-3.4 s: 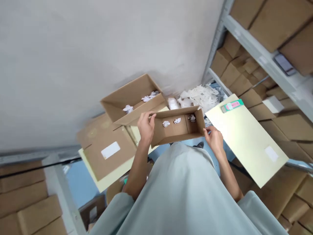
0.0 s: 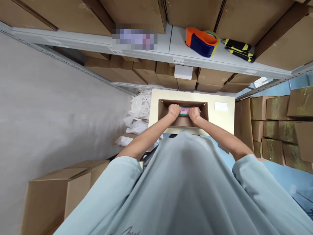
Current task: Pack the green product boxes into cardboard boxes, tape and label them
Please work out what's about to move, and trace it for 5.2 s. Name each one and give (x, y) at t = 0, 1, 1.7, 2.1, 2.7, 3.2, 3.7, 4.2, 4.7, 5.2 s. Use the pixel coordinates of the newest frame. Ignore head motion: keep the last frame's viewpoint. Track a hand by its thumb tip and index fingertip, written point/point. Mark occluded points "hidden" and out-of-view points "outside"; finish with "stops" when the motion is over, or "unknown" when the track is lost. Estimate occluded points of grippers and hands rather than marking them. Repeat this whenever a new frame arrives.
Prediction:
small cardboard box: (183, 114) (179, 121) (82, 225) outside (82, 233) (81, 233) (82, 231) (79, 234) (83, 230) (86, 227)
green product box: (184, 111) (107, 196) stops
crumpled paper ball: hidden hidden hidden hidden (62, 195) (71, 187) (95, 197) (106, 203) stops
crumpled paper ball: hidden hidden hidden hidden hidden hidden (23, 234) (68, 185) (73, 175) (120, 169)
left hand: (180, 112)/(178, 111) (152, 129)/(152, 129) outside outside outside outside outside outside outside outside
right hand: (184, 113)/(186, 115) (203, 125)/(204, 127) (105, 190)/(112, 186) (84, 210)/(92, 201) (65, 195)/(59, 193) (69, 196)/(67, 189) (68, 231)/(69, 222) (67, 196)/(68, 193) (53, 206)/(47, 201) (77, 224)/(77, 216)

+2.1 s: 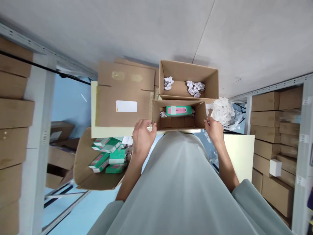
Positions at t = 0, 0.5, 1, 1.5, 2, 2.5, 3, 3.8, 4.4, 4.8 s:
small cardboard box: (179, 115) (181, 114) (180, 113) (180, 113) (180, 112) (179, 112) (180, 114) (180, 116) (226, 151) (264, 178)
crumpled paper ball: hidden (195, 87) (189, 84) (193, 111) (174, 111) stops
crumpled paper ball: hidden hidden hidden (196, 84) (195, 85) (197, 85) (189, 111) (240, 167) stops
left hand: (154, 123)/(153, 122) (165, 101)/(171, 100) (166, 98)/(169, 99) (167, 97)/(169, 98) (166, 97)/(169, 98) (165, 97)/(168, 98) (166, 98)/(168, 98) (153, 125)/(152, 126) (204, 139)/(203, 141) (250, 159)/(248, 159)
right hand: (205, 121)/(206, 122) (196, 90)/(195, 84) (189, 87)/(191, 84) (192, 112)/(193, 107) (194, 91)/(193, 88) (196, 89)/(198, 83) (190, 112)/(192, 109) (206, 126)/(206, 128) (232, 169)/(230, 171) (256, 196)/(252, 197)

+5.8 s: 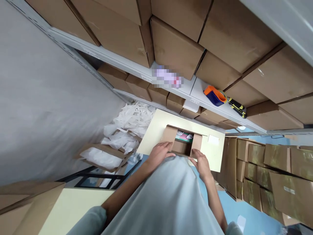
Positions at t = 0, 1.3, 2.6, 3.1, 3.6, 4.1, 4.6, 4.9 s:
orange and blue tape dispenser: (215, 95) (215, 95) (208, 98) (193, 128) (190, 141) (195, 145) (200, 149) (203, 153)
left hand: (174, 155)/(174, 145) (169, 138)/(170, 138) (196, 120)/(199, 119) (184, 139)/(185, 137) (186, 140)/(186, 134) (190, 147)/(188, 147) (188, 149)/(190, 151) (183, 159)/(189, 163)
right hand: (189, 158)/(190, 150) (190, 147)/(194, 139) (208, 106)/(209, 101) (188, 136)/(186, 131) (189, 149)/(190, 142) (194, 153)/(195, 147) (197, 156)/(196, 151) (201, 157)/(199, 154)

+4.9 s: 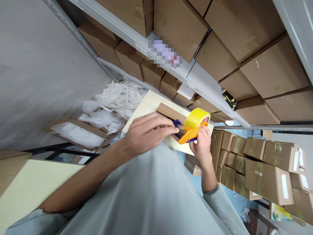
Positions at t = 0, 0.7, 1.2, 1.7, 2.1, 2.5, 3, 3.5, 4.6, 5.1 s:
orange and blue tape dispenser: (192, 127) (183, 127) (180, 126) (179, 127) (179, 127) (187, 131) (202, 138) (195, 139) (205, 79) (207, 82)
left hand: (172, 127)/(178, 132) (144, 109)/(143, 109) (149, 110)/(146, 111) (156, 114)/(153, 114) (161, 117)/(156, 115) (158, 116)/(156, 115) (162, 114)/(155, 116) (159, 116)/(154, 115) (195, 102)/(198, 93) (160, 119)/(157, 113)
right hand: (189, 135)/(188, 131) (182, 132)/(186, 132) (178, 128)/(182, 130) (176, 129)/(180, 130) (177, 130)/(181, 131) (187, 136)/(191, 137) (201, 142)/(204, 143) (195, 141)/(197, 141) (208, 87)/(211, 79) (185, 132)/(191, 131)

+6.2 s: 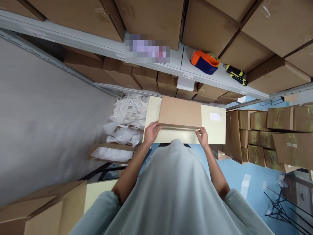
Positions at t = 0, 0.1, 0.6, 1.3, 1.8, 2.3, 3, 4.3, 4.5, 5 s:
small cardboard box: (180, 114) (177, 118) (174, 117) (174, 117) (174, 117) (174, 117) (174, 117) (174, 117) (178, 116) (185, 115)
orange and blue tape dispenser: (205, 62) (205, 62) (205, 62) (203, 61) (210, 122) (215, 138) (215, 139) (199, 128) (202, 127) (196, 136)
left hand: (161, 126)/(161, 123) (158, 131)/(159, 127) (170, 94)/(172, 90) (189, 94)/(194, 84) (206, 132)/(205, 129) (216, 140)/(211, 133) (213, 149)/(209, 148) (178, 128)/(176, 127) unknown
right hand: (196, 130)/(196, 130) (193, 133)/(192, 131) (208, 108)/(212, 100) (205, 71)/(207, 64) (209, 130)/(203, 125) (214, 145)/(209, 139) (218, 147)/(217, 143) (199, 133)/(200, 130) (199, 133)/(200, 132) (197, 141)/(196, 140)

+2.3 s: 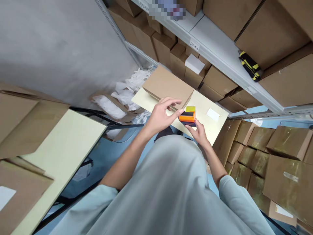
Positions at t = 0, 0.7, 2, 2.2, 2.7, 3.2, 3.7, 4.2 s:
small cardboard box: (168, 89) (168, 89) (168, 89) (170, 89) (176, 91) (177, 94) (177, 94) (172, 89)
orange and blue tape dispenser: (188, 116) (193, 126) (189, 117) (192, 118) (181, 124) (207, 120) (203, 105) (179, 116)
left hand: (183, 110)/(182, 103) (176, 123)/(176, 124) (166, 104)/(167, 105) unknown
right hand: (184, 125)/(185, 120) (191, 136)/(193, 133) (185, 122)/(189, 121) (185, 122)/(188, 123) (179, 129)/(179, 129) (204, 125)/(206, 125) (201, 109)/(205, 109) (182, 120)/(179, 119)

